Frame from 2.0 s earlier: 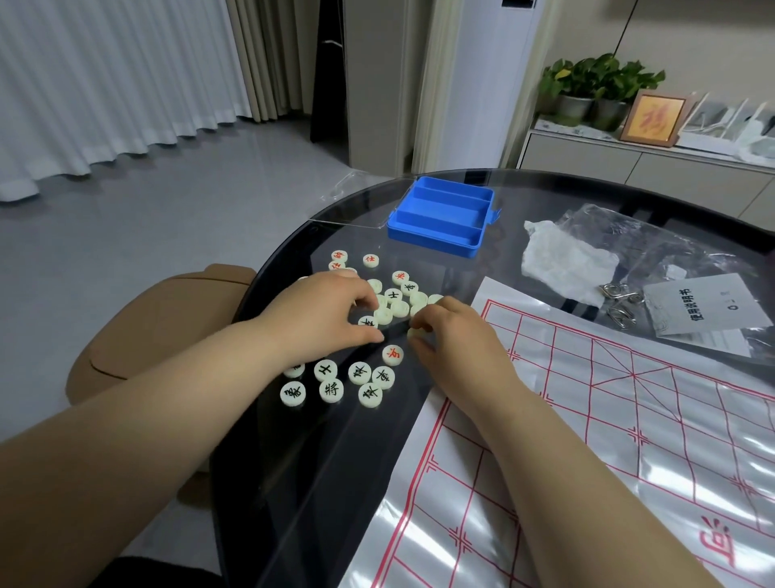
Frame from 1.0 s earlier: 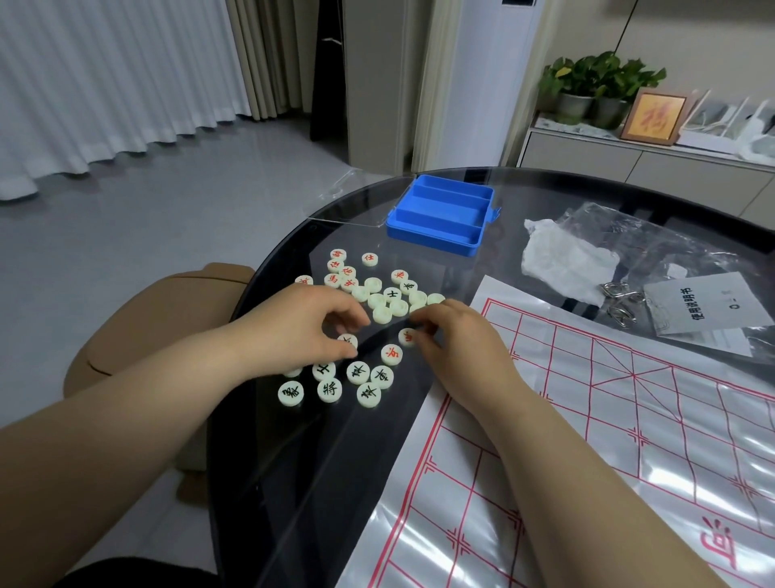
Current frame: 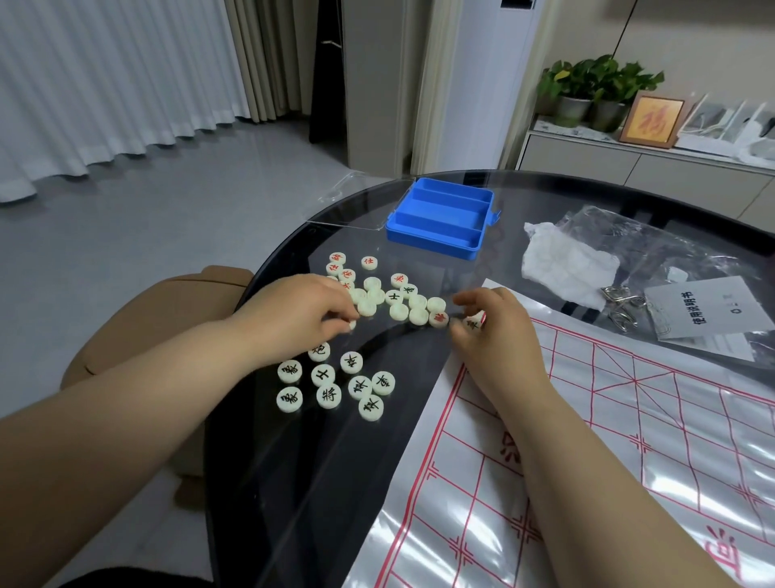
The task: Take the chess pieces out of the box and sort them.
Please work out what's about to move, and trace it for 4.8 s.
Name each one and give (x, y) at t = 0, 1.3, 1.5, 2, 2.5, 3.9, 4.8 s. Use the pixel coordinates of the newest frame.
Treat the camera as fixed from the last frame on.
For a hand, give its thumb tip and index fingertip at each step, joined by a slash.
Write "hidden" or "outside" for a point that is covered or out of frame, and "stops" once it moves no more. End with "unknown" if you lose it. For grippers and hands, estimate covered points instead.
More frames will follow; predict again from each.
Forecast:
red-character chess piece: (419, 316) (419, 316) (419, 316) (418, 335) (410, 336) (408, 347) (406, 345)
black cannon chess piece: hidden hidden (369, 311) (358, 323) (344, 337) (346, 344) (346, 344)
left hand: (355, 318)/(366, 308) (371, 305)/(390, 270) (374, 302)/(382, 292) (365, 308)/(383, 303) (355, 331)/(362, 319) (366, 300)/(365, 303) (381, 323)/(384, 315)
right hand: (449, 309)/(447, 288) (428, 314)/(423, 296) (427, 319)/(419, 298) (416, 350)/(402, 346) (415, 349)/(401, 342) (401, 340)/(386, 324) (398, 332)/(389, 308)

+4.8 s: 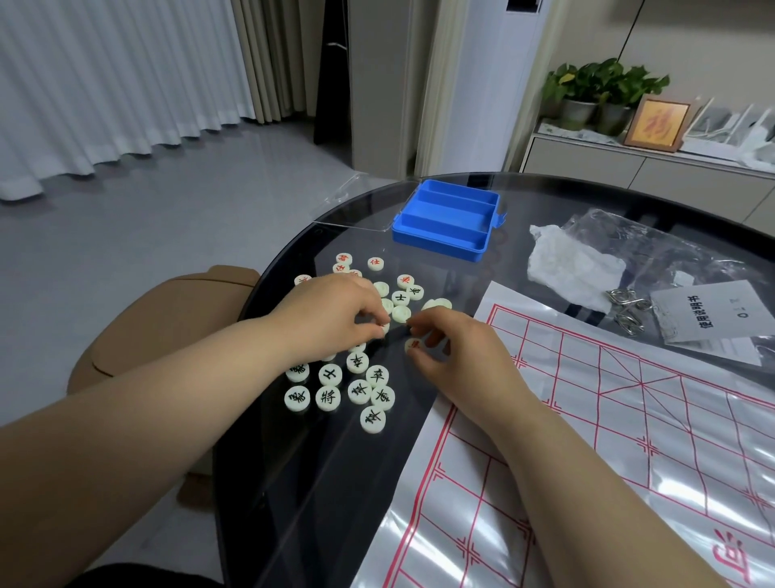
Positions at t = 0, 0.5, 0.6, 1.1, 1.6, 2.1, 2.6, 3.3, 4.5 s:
red-character chess piece: (413, 346) (376, 318) stops
black horse chess piece: hidden hidden hidden hidden (443, 317) (392, 352) (402, 378) stops
left hand: (387, 323)/(391, 315) (362, 291)/(365, 277) (412, 321)/(403, 299) (373, 309)/(386, 308) (326, 323)/(339, 303) (334, 348)/(351, 332) (334, 354)/(351, 333) (326, 324)/(342, 309) (390, 300)/(389, 278)
right hand: (405, 333)/(397, 308) (421, 324)/(407, 305) (437, 316)/(422, 302) (428, 318)/(411, 282) (440, 302)/(437, 304) (383, 347)/(384, 348) (439, 345)/(426, 335) (406, 336)/(415, 330) (405, 303)/(406, 301)

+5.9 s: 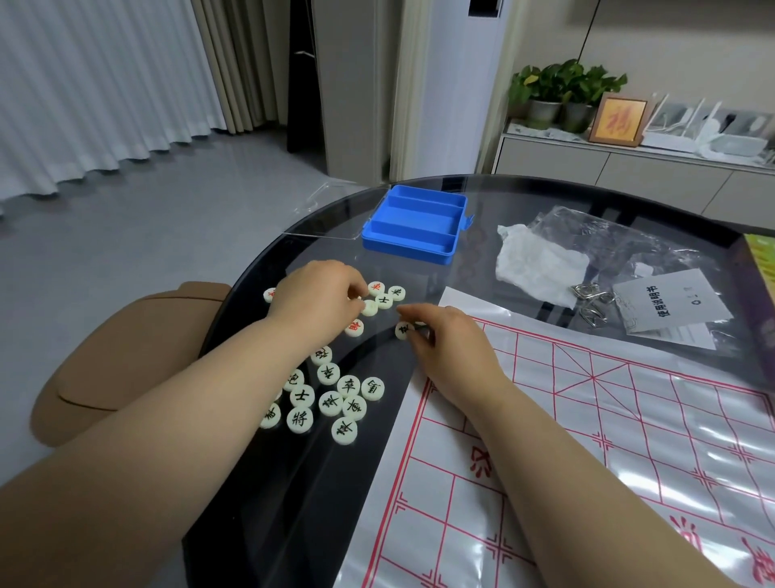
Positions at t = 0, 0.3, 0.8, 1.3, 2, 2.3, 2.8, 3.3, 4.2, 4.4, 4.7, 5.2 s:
black soldier chess piece: (403, 330) (402, 331) (400, 332) (397, 332) (354, 370) stops
red-character chess piece: hidden hidden hidden (289, 323) (319, 336) stops
black horse chess piece: hidden hidden hidden hidden hidden (417, 316) (401, 332) (382, 352) (348, 369) stops
red-character chess piece: hidden hidden hidden (351, 301) (351, 301) (351, 301) (351, 301) (351, 301) (351, 301) (350, 300) (355, 306) (362, 316)
left hand: (362, 291)/(368, 284) (382, 305)/(374, 291) (376, 282)/(385, 273) (284, 318)/(298, 302) (305, 313)/(318, 304) (325, 333)/(352, 319) (308, 343)/(329, 321) (311, 363)/(335, 360) (301, 339)/(328, 326) (280, 327)/(306, 315) stops
right hand: (408, 317)/(389, 291) (400, 320)/(391, 293) (400, 326)/(389, 300) (391, 323)/(381, 299) (363, 347)/(361, 313) (412, 316)/(418, 282) (416, 307)/(414, 308) (378, 341)/(371, 343) (363, 305)/(348, 299) (356, 293)/(333, 281) (343, 287)/(335, 277) (362, 296)/(352, 288)

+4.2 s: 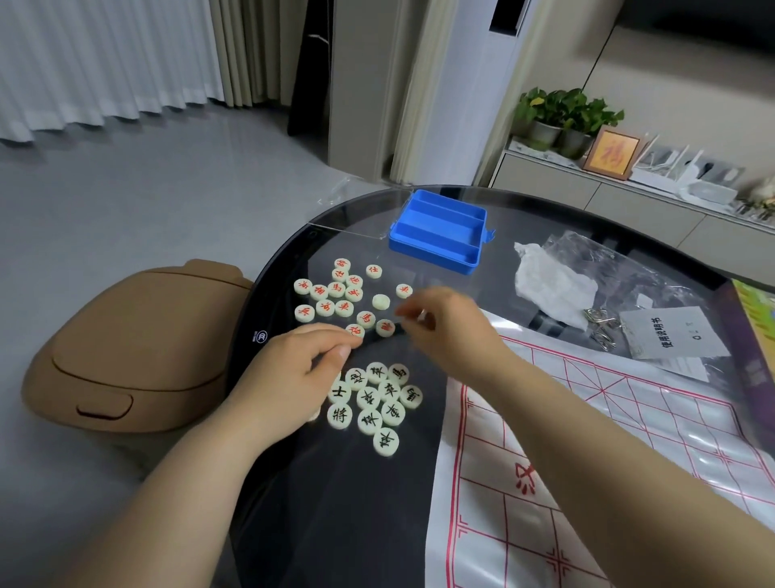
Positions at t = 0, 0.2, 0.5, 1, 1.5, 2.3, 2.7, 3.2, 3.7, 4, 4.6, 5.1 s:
red-character chess piece: (380, 302) (381, 301) (386, 307) (393, 318) stops
black advisor chess piece: hidden hidden hidden hidden (418, 304) (411, 357) (405, 368) (405, 368) (405, 368) hidden hidden hidden
black-character chess piece: hidden hidden hidden hidden (425, 294) (423, 354) hidden hidden hidden hidden hidden hidden
left hand: (343, 335)/(368, 325) (322, 321)/(346, 312) (318, 324)/(340, 312) (319, 324)/(340, 312) (320, 324)/(341, 313) (362, 366)/(362, 323) (371, 470)/(377, 328) (402, 464)/(383, 338) (378, 422)/(341, 335) (320, 436)/(311, 348) outside/(412, 521) outside/(404, 526)
right hand: (402, 308)/(384, 300) (389, 295)/(364, 280) (377, 287)/(366, 276) (395, 298)/(383, 289) (412, 301)/(409, 270) (394, 354)/(385, 335) (443, 443)/(462, 365) (460, 376)/(480, 337) (404, 392)/(417, 335) (404, 421)/(385, 361) (399, 374)/(381, 335) (398, 383)/(394, 367)

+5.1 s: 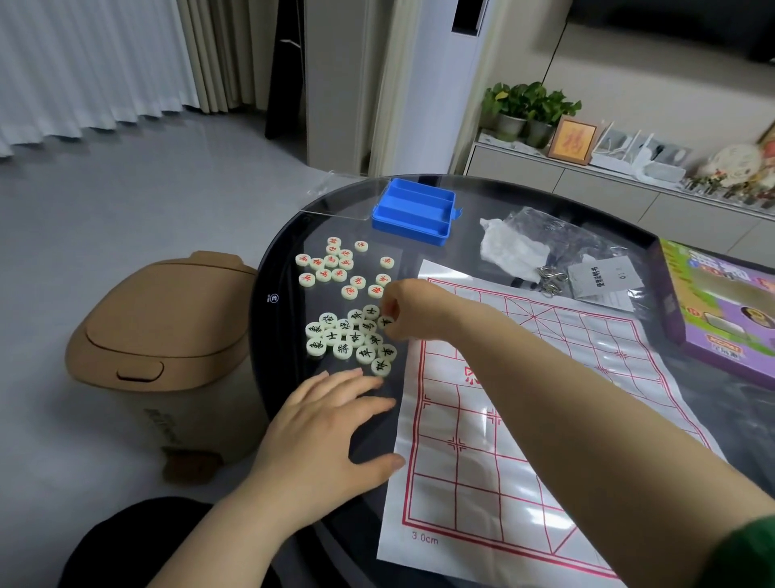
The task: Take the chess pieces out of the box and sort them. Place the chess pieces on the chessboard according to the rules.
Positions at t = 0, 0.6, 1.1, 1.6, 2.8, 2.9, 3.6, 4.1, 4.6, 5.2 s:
black soldier chess piece: (380, 366) (380, 366) (380, 366) (380, 366) hidden hidden (422, 345) (492, 433) stops
black soldier chess piece: (386, 352) (386, 352) (386, 352) (386, 352) hidden hidden (427, 334) (470, 419) stops
black-character chess piece: (386, 321) (395, 327) (416, 327) (507, 422) hidden hidden hidden (548, 444) stops
left hand: (410, 455)/(398, 419) (411, 453)/(401, 413) (401, 464)/(411, 371) (465, 474)/(475, 423) (341, 401)/(319, 362) (343, 402)/(322, 362) (339, 402)/(327, 359) (334, 391)/(323, 353) (401, 444)/(385, 408) (329, 343)/(326, 299)
right hand: (387, 325)/(383, 316) (390, 340)/(378, 311) (412, 331)/(397, 322) (505, 424)/(481, 406) (369, 360)/(369, 325) (374, 350)/(372, 321) (411, 350)/(404, 338) (453, 390)/(436, 362) (356, 345)/(349, 309) (379, 343)/(362, 312)

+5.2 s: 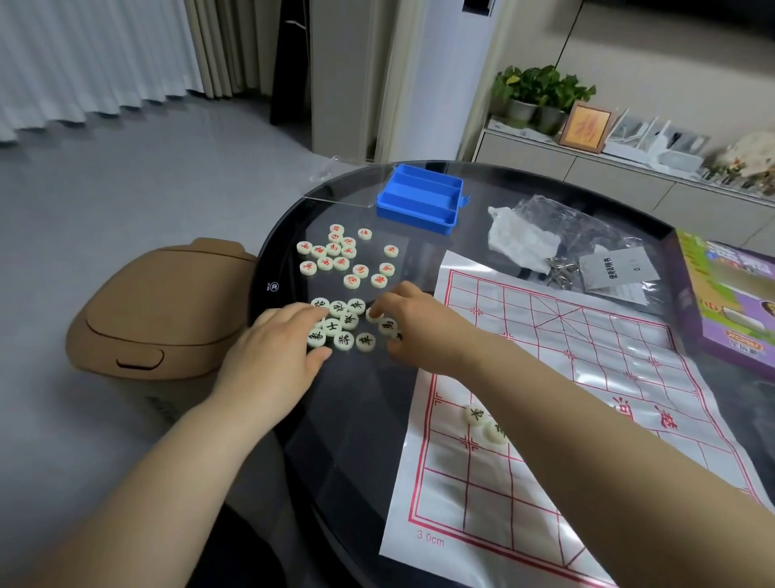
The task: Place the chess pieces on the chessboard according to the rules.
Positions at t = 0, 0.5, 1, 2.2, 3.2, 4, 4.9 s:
black-character chess piece: (387, 325) (388, 329) (518, 390) (519, 396) stops
black-character chess piece: hidden hidden (540, 393) (540, 413) stops
black-character chess piece: hidden hidden (373, 322) (373, 322) (365, 309) (470, 346) (551, 421)
black elephant chess piece: (316, 337) (308, 330) hidden (440, 447) stops
black general chess piece: (344, 341) (344, 341) (344, 341) (344, 341) (324, 346) (441, 438) (484, 442)
left hand: (329, 334)/(326, 289) (310, 322)/(321, 294) (327, 319)/(339, 292) (476, 443)/(481, 403) (344, 337)/(339, 309) (477, 432)/(485, 385) (378, 350)/(376, 337)
right hand: (381, 334)/(364, 303) (381, 329)/(367, 311) (506, 390)/(483, 370) (467, 345)/(451, 325) (375, 308)/(351, 279) (465, 351)/(453, 335) (501, 362)/(488, 351)

